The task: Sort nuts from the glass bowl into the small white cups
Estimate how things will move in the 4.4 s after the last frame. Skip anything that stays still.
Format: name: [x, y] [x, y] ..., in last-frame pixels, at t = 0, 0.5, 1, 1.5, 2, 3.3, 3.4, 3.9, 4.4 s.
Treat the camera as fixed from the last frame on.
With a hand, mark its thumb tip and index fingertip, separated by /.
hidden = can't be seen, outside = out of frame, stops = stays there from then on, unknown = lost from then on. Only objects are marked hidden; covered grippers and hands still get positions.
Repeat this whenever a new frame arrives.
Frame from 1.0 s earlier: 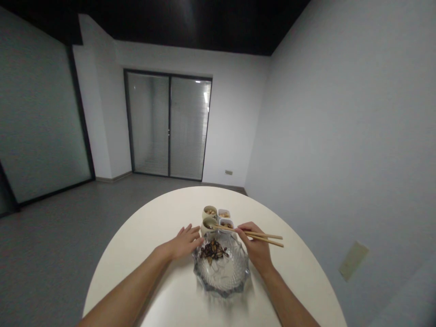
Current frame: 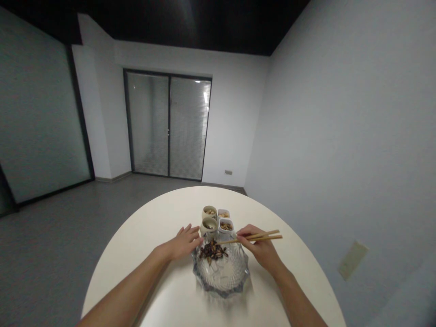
right hand: [238, 236]/[237, 237] [238, 236]/[238, 235] [238, 236]/[237, 236] [239, 235]/[238, 235] [242, 230]/[240, 231] [247, 229]/[247, 226] stops

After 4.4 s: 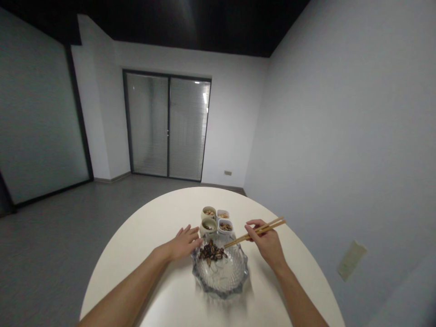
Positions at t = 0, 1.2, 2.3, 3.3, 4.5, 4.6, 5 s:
pair of wooden chopsticks: [253, 234] [250, 239] [249, 239] [250, 236] [246, 235] [248, 235] [248, 242]
right hand: [246, 225]/[246, 226] [239, 238]/[237, 235] [238, 239]/[236, 234] [236, 231]/[235, 232] [234, 233]/[233, 233] [236, 232]/[236, 234] [240, 239]/[242, 241]

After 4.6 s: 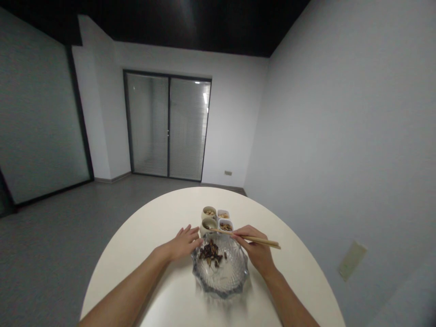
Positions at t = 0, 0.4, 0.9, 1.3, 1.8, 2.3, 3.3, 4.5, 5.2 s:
pair of wooden chopsticks: [246, 237] [245, 244] [247, 238] [240, 241] [250, 237] [267, 232] [261, 231] [245, 240] [258, 232]
right hand: [233, 234]/[234, 236] [237, 241]/[240, 243] [235, 236]/[236, 237] [230, 240]/[231, 240] [237, 234]/[238, 234] [253, 226]/[253, 227] [250, 225]/[250, 227] [237, 237]/[238, 239] [248, 226]/[248, 227]

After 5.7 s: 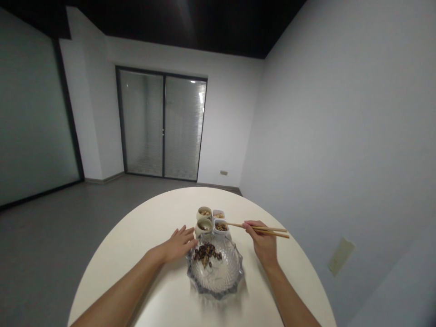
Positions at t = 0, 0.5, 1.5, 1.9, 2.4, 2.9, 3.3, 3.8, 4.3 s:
pair of wooden chopsticks: [255, 229] [242, 236] [258, 229] [257, 228] [240, 237] [238, 238] [238, 238] [246, 234] [242, 232]
right hand: [244, 223]/[244, 224] [234, 233]/[236, 235] [246, 224]/[245, 224] [246, 222]/[246, 223] [230, 233]/[232, 235] [229, 234]/[230, 235] [229, 236]/[230, 236] [234, 229]/[234, 230] [232, 229]/[232, 230]

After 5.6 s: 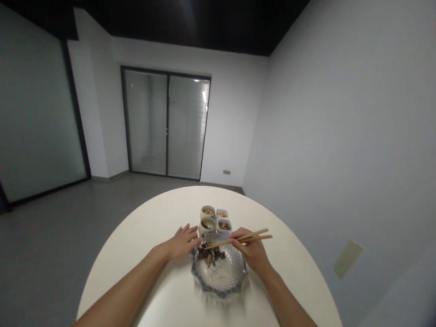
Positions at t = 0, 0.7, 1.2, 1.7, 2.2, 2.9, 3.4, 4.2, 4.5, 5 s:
pair of wooden chopsticks: [238, 240] [238, 240] [247, 234] [245, 234] [246, 236] [242, 239] [250, 235] [241, 241] [238, 244] [252, 234]
right hand: [229, 238]/[230, 240] [229, 238]/[230, 237] [236, 231]/[236, 230] [235, 230]/[234, 230] [234, 233]/[236, 235] [233, 236]/[233, 238] [238, 229]/[237, 230] [233, 236]/[234, 239] [231, 239]/[232, 240] [243, 229]/[243, 231]

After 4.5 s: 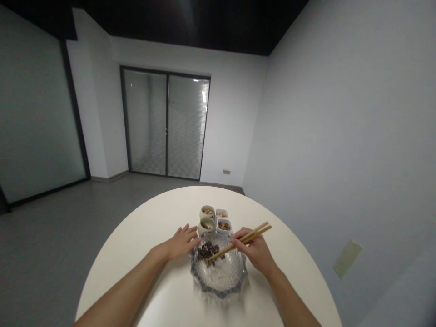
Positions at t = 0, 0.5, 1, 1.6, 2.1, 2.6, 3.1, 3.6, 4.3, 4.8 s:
pair of wooden chopsticks: [238, 243] [252, 234] [257, 230] [243, 240] [237, 247] [237, 246] [260, 231] [258, 228] [250, 238] [249, 239]
right hand: [231, 239]/[232, 240] [243, 229]/[243, 230] [246, 225]/[246, 226] [235, 235]/[237, 238] [225, 248]/[226, 248] [228, 245]/[228, 243] [246, 225]/[246, 225] [247, 223]/[246, 224] [242, 236]/[241, 235] [240, 237]/[239, 238]

